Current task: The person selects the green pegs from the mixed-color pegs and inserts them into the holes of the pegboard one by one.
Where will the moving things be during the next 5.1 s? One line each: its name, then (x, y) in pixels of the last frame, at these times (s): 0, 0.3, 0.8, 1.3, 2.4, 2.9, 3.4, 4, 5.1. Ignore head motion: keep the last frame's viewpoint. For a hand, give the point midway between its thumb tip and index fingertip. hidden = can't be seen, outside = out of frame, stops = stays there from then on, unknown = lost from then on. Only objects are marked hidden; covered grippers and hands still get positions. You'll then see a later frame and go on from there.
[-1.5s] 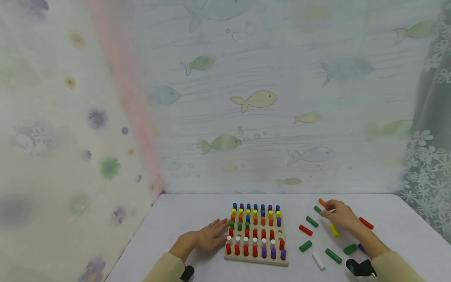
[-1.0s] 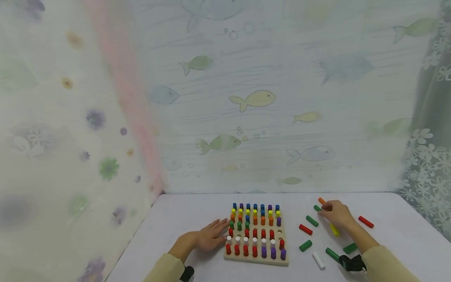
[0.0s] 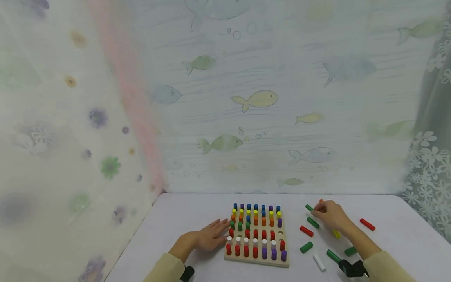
green peg: (310, 208) (305, 208) (295, 212) (288, 216) (269, 224) (262, 224) (259, 225) (257, 227) (256, 227)
right hand: (311, 211) (305, 211) (295, 214) (287, 216) (267, 221) (259, 221) (255, 224) (253, 225) (265, 223)

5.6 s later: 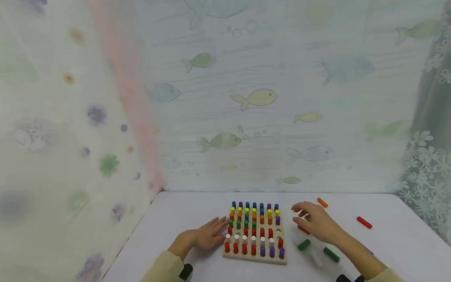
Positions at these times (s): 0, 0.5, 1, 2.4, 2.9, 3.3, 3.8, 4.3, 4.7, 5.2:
green peg: (311, 221) (311, 221) (310, 220) (292, 215) (276, 221) (269, 224) (265, 225) stops
right hand: (289, 216) (307, 215) (307, 220) (288, 217) (274, 219) (266, 222) (263, 226) stops

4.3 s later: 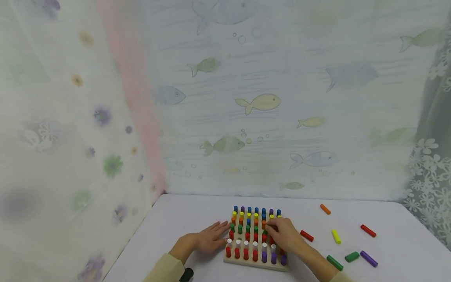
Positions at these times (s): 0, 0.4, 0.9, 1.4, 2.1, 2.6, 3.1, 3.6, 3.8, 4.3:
green peg: (352, 257) (352, 257) (352, 257) (352, 257) (352, 257) (352, 257) (347, 252) (338, 246) (332, 239) (309, 229)
right hand: (263, 228) (260, 230) (262, 231) (284, 225) (330, 232) (346, 248) (346, 252) (339, 249) (332, 244) (308, 229)

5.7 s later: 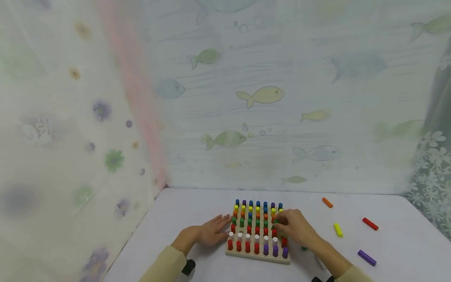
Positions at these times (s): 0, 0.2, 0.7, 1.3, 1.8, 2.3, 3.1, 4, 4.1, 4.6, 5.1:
green peg: (304, 248) (304, 248) (304, 248) (304, 248) (304, 248) (304, 248) (306, 243) (296, 231) (292, 229) (285, 226) (283, 226)
right hand: (272, 225) (272, 225) (271, 226) (274, 224) (289, 224) (304, 231) (308, 243) (296, 231) (293, 228) (284, 225) (278, 227)

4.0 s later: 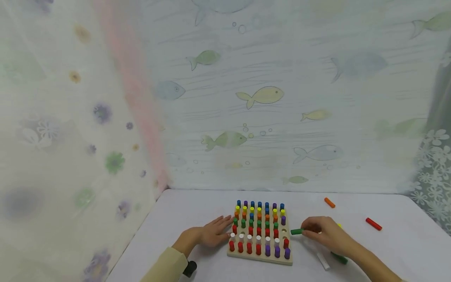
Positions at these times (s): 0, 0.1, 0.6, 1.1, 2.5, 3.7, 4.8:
green peg: (297, 232) (294, 230) (286, 228) stops
green peg: (340, 258) (340, 258) (340, 258) hidden (337, 252) (303, 233) (288, 234)
right hand: (298, 232) (294, 229) (286, 226) (280, 228) (329, 252) (302, 230) (285, 232)

